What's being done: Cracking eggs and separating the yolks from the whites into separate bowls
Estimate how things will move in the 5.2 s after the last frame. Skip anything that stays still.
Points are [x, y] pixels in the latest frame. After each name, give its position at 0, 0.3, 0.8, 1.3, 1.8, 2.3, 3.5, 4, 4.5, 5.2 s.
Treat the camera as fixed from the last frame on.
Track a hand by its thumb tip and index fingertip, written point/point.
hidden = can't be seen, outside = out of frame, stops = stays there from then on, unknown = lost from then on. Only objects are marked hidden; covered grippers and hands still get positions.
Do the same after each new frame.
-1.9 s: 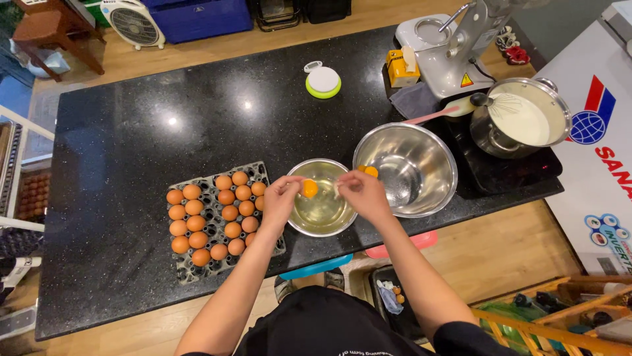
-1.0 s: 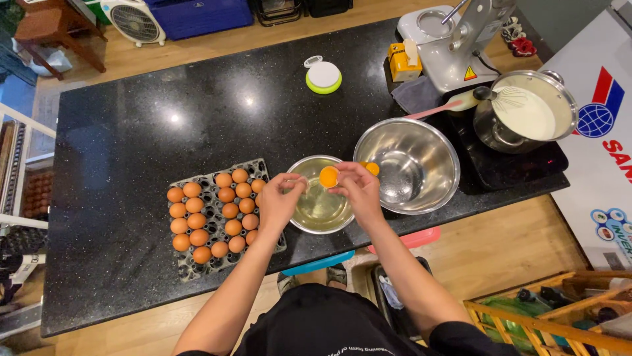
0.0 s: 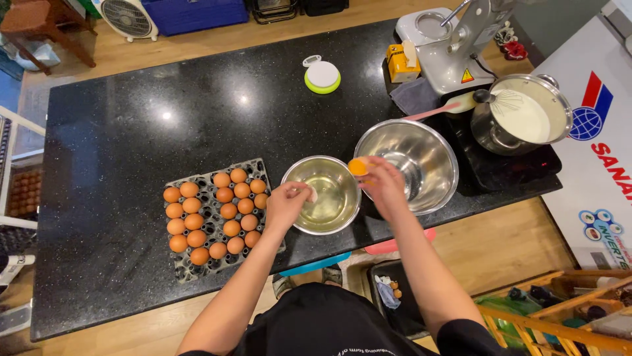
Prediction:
cracked brown egg: [358, 167] [314, 194] [323, 186] [412, 249] hidden hidden hidden hidden hidden hidden
brown egg: [258, 186] [258, 186] [258, 186] [260, 181] [285, 186] [346, 201] [322, 200] [322, 199] [324, 195] [321, 189]
left hand: [311, 194]/[308, 189] [313, 194]/[311, 189] [319, 187]/[315, 183] [257, 184]/[258, 170] [284, 186]/[280, 169] [312, 210]/[305, 198] [324, 207]/[316, 194] [321, 204]/[316, 192] [320, 195]/[318, 189] [309, 191]/[312, 184]
right hand: [367, 167]/[368, 159] [378, 168]/[379, 167] [330, 190]/[327, 183] [414, 253]/[400, 247] [376, 227]/[376, 217] [346, 208]/[345, 194] [324, 208]/[322, 194] [328, 202]/[327, 191] [330, 197]/[329, 183] [333, 184]/[334, 171]

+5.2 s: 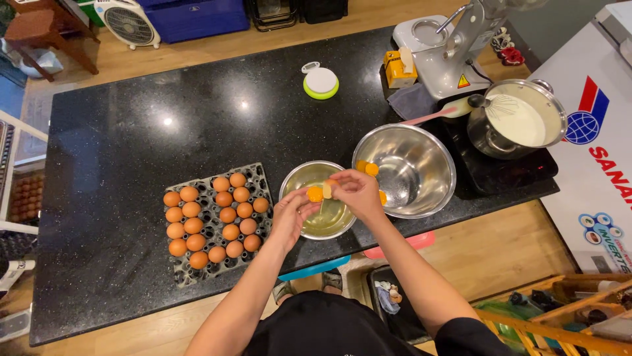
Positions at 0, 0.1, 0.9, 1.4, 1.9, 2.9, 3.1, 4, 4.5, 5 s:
brown egg: [319, 193] [319, 192] [312, 191] [322, 192] [335, 190] [310, 185] [321, 186] [334, 178] [325, 188] [314, 213]
left hand: [307, 196]/[310, 188] [307, 194]/[309, 186] [306, 192]/[306, 184] [316, 195]/[313, 181] [307, 176]/[306, 159] [304, 191]/[306, 174] [308, 191]/[312, 175] [304, 190]/[309, 174] [310, 195]/[314, 179] [292, 204]/[294, 189]
right hand: [330, 188]/[332, 176] [332, 187]/[332, 174] [344, 182]/[340, 171] [334, 189]/[331, 182] [342, 186]/[338, 178] [344, 184]/[342, 177] [333, 180]/[333, 178] [342, 168]/[337, 164] [336, 181]/[333, 177] [316, 203]/[310, 202]

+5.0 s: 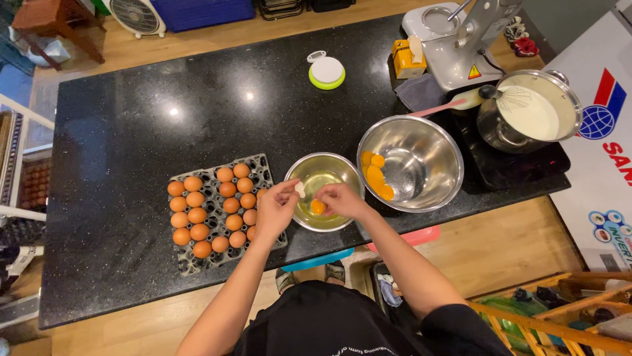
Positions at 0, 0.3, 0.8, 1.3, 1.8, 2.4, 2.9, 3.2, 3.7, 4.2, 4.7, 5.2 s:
brown egg: [318, 207] [306, 215] [299, 215] [368, 170] [342, 174] [300, 214] [300, 206] [347, 172] [378, 161] [423, 184] hidden hidden
brown egg: [263, 195] [263, 195] [263, 195] [263, 195] [263, 195] [263, 195] [263, 195] [263, 195] [263, 195] [263, 195] [266, 194] [331, 207]
left hand: [296, 197]/[298, 182] [291, 199]/[293, 183] [284, 195]/[285, 180] [296, 193]/[299, 177] [296, 192]/[297, 178] [282, 197]/[282, 181] [277, 192]/[278, 177] [287, 192]/[287, 178] [344, 177]/[344, 162] [415, 189]/[411, 163] [267, 203]/[264, 187] [337, 214]/[329, 199]
right hand: [321, 196]/[314, 195] [306, 204]/[301, 205] [296, 202]/[293, 205] [371, 156]/[366, 159] [346, 158]/[340, 157] [300, 202]/[298, 204] [300, 190]/[297, 195] [351, 158]/[343, 160] [384, 163]/[386, 158] [433, 180]/[424, 178] [445, 260]/[443, 257] [331, 217]/[329, 196]

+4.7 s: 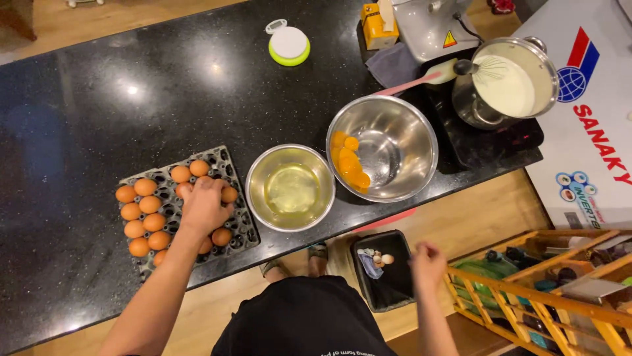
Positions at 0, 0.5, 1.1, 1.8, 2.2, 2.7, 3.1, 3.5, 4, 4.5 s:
brown egg: [228, 195] [297, 211] [310, 192] [288, 189] [288, 189] [289, 188] [290, 188] [290, 187] [291, 182] [285, 177]
left hand: [229, 205]/[225, 187] [304, 217]/[296, 201] [297, 233]/[280, 202] [286, 200]/[281, 184] [287, 198]/[281, 185] [280, 199]/[278, 186] [288, 200]/[284, 185] [285, 194]/[282, 180] [280, 183]/[276, 171] [268, 177]/[271, 168]
right hand: [420, 247]/[418, 244] [296, 223]/[292, 201] [310, 202]/[303, 182] [288, 199]/[284, 182] [290, 199]/[285, 181] [294, 194]/[290, 177] [293, 192]/[290, 174] [294, 190]/[293, 173] [302, 184]/[299, 165] [299, 181]/[296, 162]

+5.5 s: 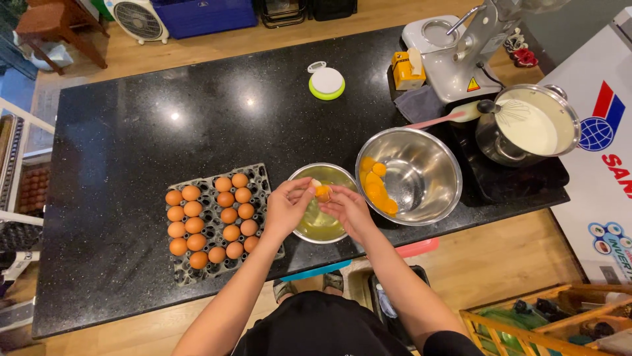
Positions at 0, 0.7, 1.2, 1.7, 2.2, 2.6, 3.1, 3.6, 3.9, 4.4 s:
brown egg: [321, 190] [337, 184] [321, 196] [313, 201] [318, 204] [316, 203] [332, 192] [328, 199] [321, 202] [331, 196]
left hand: [316, 190]/[311, 178] [309, 188]/[306, 179] [311, 193]/[312, 188] [302, 192]/[308, 188] [303, 196]/[306, 194] [305, 195]/[307, 194] [304, 195]/[305, 194] [305, 199]/[306, 195] stops
right hand: [331, 195]/[326, 187] [344, 177]/[340, 178] [327, 184]/[326, 183] [346, 164]/[343, 165] [327, 191]/[325, 197] [324, 191]/[322, 195] [334, 179]/[333, 183] [332, 189]/[331, 191] [322, 191]/[321, 193] [327, 183]/[327, 187]

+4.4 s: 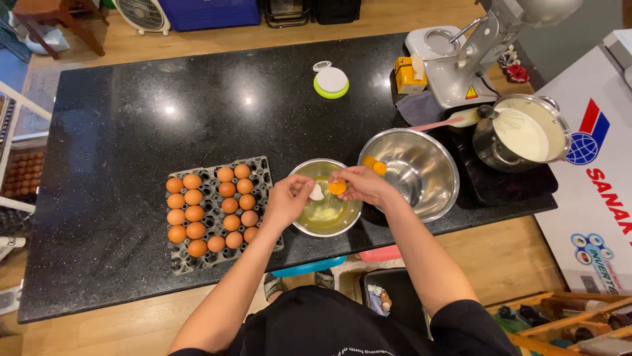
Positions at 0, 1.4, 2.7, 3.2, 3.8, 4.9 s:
brown egg: [335, 187] [323, 189] [336, 184] [414, 253] hidden hidden
brown egg: [242, 171] [242, 171] [242, 171] [246, 167] [313, 190] [328, 199]
left hand: [315, 186]/[315, 184] [312, 185]/[314, 182] [333, 179]/[330, 175] [248, 176]/[247, 157] [310, 194]/[313, 171] [326, 208]/[326, 191]
right hand: [332, 175]/[330, 179] [320, 178]/[323, 181] [341, 178]/[341, 180] [421, 248]/[409, 249] [366, 230]/[372, 221] [329, 201]/[331, 193]

